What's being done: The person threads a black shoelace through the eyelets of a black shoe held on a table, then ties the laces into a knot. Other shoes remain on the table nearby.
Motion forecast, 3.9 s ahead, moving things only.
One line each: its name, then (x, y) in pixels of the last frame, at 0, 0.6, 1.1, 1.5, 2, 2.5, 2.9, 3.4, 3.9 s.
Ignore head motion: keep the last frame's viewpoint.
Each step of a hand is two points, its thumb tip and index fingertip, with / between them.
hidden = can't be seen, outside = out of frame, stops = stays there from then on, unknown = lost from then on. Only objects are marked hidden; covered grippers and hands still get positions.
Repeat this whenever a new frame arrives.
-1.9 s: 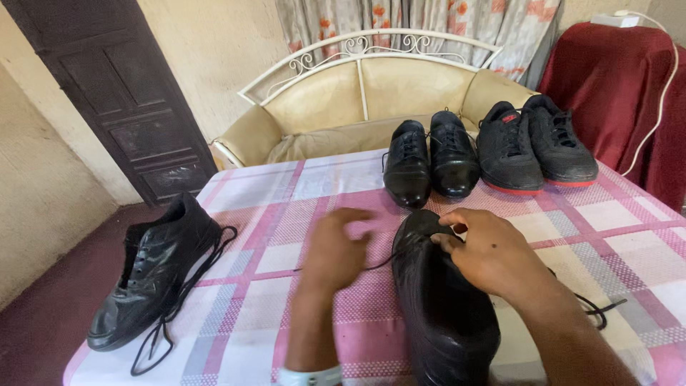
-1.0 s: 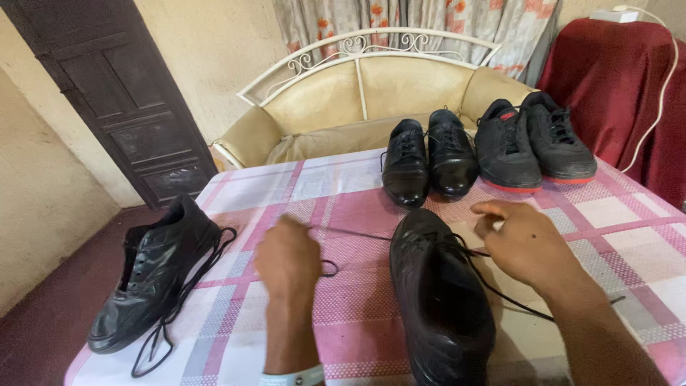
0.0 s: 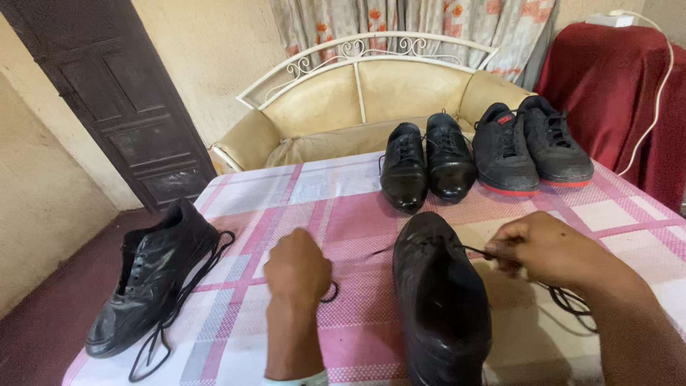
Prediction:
black shoelace: (434, 242) (434, 243) (434, 246) (433, 241) (441, 246) (440, 238) (436, 237) (402, 212) (401, 210)
left hand: (320, 254)/(314, 240) (387, 240)/(390, 237) (417, 246)/(412, 240) (400, 237)/(396, 236) (452, 255)/(433, 256) (411, 243)/(403, 238) (415, 233)/(397, 247) (387, 215)/(397, 203) (384, 211)/(390, 208)
right hand: (485, 252)/(488, 260) (469, 251)/(466, 253) (450, 245)/(465, 257) (460, 240)/(466, 249) (438, 283)/(429, 255) (463, 237)/(457, 238) (462, 228)/(467, 237) (423, 226)/(409, 215) (430, 224)/(407, 207)

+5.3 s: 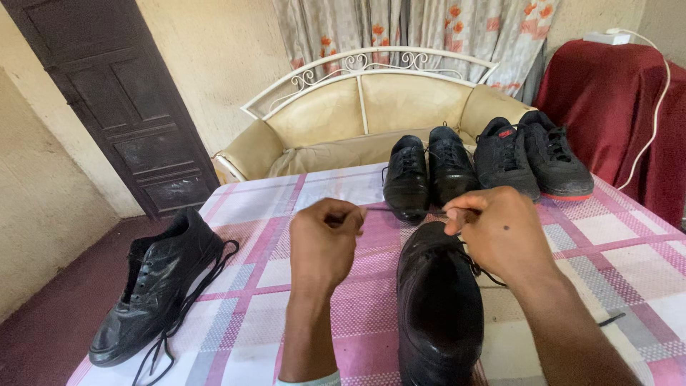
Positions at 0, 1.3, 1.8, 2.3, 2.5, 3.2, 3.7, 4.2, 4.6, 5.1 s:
black leather shoe: (441, 307) (445, 310) (445, 309) (449, 311) (449, 311) (451, 313) stops
black shoelace: (413, 213) (454, 250) (459, 256) (456, 250) (456, 249) (459, 251) (455, 250) (455, 249) (454, 248) (503, 266)
left hand: (356, 214)/(361, 215) (438, 250)/(434, 248) (447, 255)/(446, 254) (445, 253)/(441, 256) (450, 256)/(448, 257) (451, 257)/(448, 257) (445, 251)/(435, 242) (448, 252)/(432, 241) (447, 260)/(447, 259) (433, 249)/(431, 246)
right hand: (462, 216)/(450, 209) (462, 264)/(468, 258) (469, 265)/(477, 267) (465, 256)/(464, 257) (466, 257)/(464, 258) (467, 256)/(467, 256) (465, 253)/(460, 254) (465, 256)/(458, 255) (467, 252)/(452, 256) (570, 226)/(558, 230)

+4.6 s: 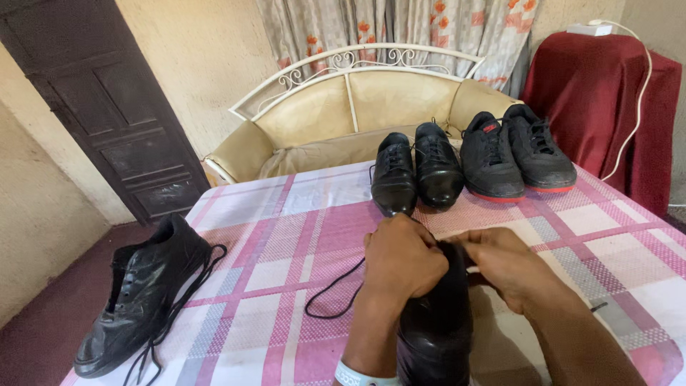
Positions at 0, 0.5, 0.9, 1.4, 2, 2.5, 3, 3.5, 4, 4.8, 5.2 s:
black shoelace: (439, 242) (489, 259) (466, 261) (505, 280) (484, 271) (503, 286) (501, 284) (503, 290) (496, 232) (464, 202) (458, 227)
left hand: (432, 255)/(432, 254) (418, 244)/(416, 241) (419, 245)/(420, 241) (400, 240)/(399, 231) (392, 233)/(389, 231) (402, 236)/(399, 234) (396, 237)/(393, 237) (403, 230)/(406, 229) (403, 234)/(409, 229) (442, 202)/(451, 198) (418, 192)/(431, 182)
right hand: (453, 246)/(439, 250) (553, 217)/(542, 221) (465, 270)/(462, 265) (571, 322)/(582, 335) (485, 266)/(494, 283) (478, 276)/(472, 275) (549, 319)/(568, 335) (454, 256)/(449, 249) (541, 207)/(523, 209) (503, 162)/(494, 163) (503, 198)/(525, 174)

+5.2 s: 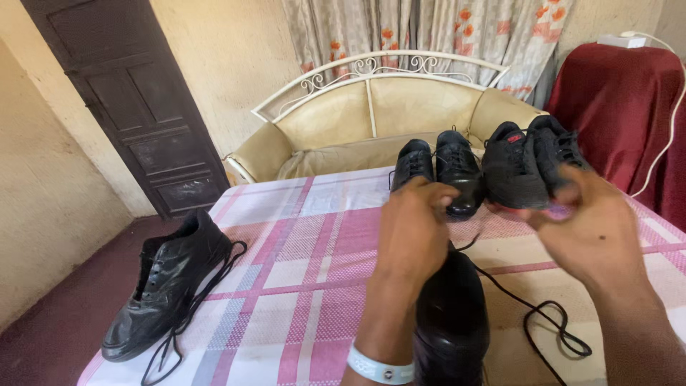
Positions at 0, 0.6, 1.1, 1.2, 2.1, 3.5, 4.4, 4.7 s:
black shoelace: (477, 238) (490, 262) (497, 267) (496, 267) (473, 261) (425, 248) (423, 250) (426, 254)
left hand: (439, 201)/(452, 191) (454, 211)/(461, 200) (466, 223)/(462, 208) (466, 225)/(466, 213) (440, 217)/(442, 206) (416, 251)/(401, 253) (408, 248)/(404, 247) (410, 252)/(404, 256)
right hand: (523, 211)/(547, 187) (482, 223)/(466, 210) (500, 214)/(496, 222) (500, 210)/(496, 216) (446, 226)/(443, 221) (427, 251)/(426, 244) (425, 258)/(432, 257) (431, 265)/(435, 264)

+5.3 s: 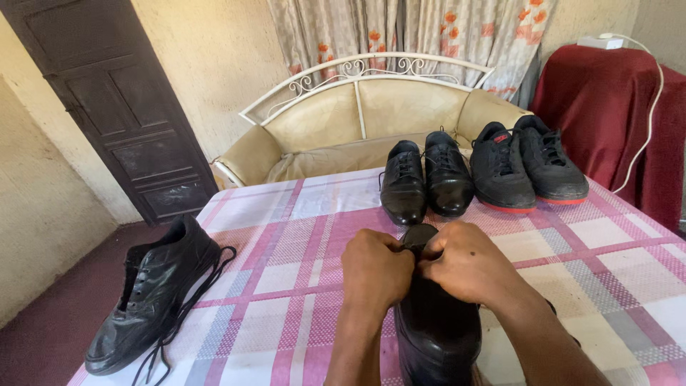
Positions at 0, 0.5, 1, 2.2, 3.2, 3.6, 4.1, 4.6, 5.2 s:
black shoelace: (418, 254) (418, 255) (411, 253) (410, 249) (428, 254) (431, 254) (435, 255) (425, 250) (409, 233)
left hand: (405, 253)/(402, 251) (407, 252)/(400, 252) (399, 239)/(408, 257) (335, 243)/(335, 226) (384, 248)/(387, 258) (374, 267)/(378, 268) (408, 257)/(407, 258) (382, 256)/(381, 251) (371, 235)/(379, 229)
right hand: (423, 269)/(426, 263) (421, 268)/(427, 267) (420, 263)/(419, 253) (457, 261)/(463, 280) (458, 270)/(464, 278) (480, 268)/(473, 274) (462, 269)/(479, 287) (458, 255)/(473, 269) (437, 234)/(432, 228)

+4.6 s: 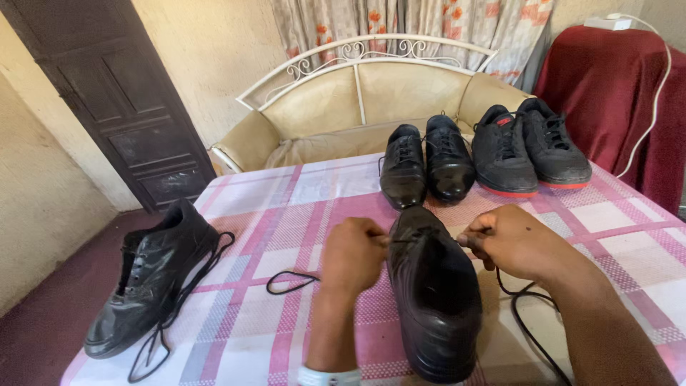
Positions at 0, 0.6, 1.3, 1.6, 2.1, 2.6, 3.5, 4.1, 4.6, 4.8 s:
black leather shoe: (435, 294) (436, 295) (436, 295) (436, 295) (436, 295) (436, 296) (448, 302) stops
black shoelace: (426, 236) (409, 219) (406, 210) (407, 212) (403, 199) (379, 228) (461, 240) (456, 235) (461, 235) (461, 237)
left hand: (382, 243)/(381, 237) (371, 221)/(378, 215) (393, 211)/(400, 207) (363, 217)/(368, 215) (321, 185)/(329, 190) (314, 185)/(318, 173) (449, 245)/(444, 242) (443, 238)/(442, 242) stops
right hand: (458, 241)/(474, 255) (437, 220)/(432, 214) (421, 221)/(421, 184) (456, 208)/(446, 202) (449, 208)/(444, 205) (438, 263)/(464, 253) (464, 247)/(459, 246) (464, 241)/(458, 246) stops

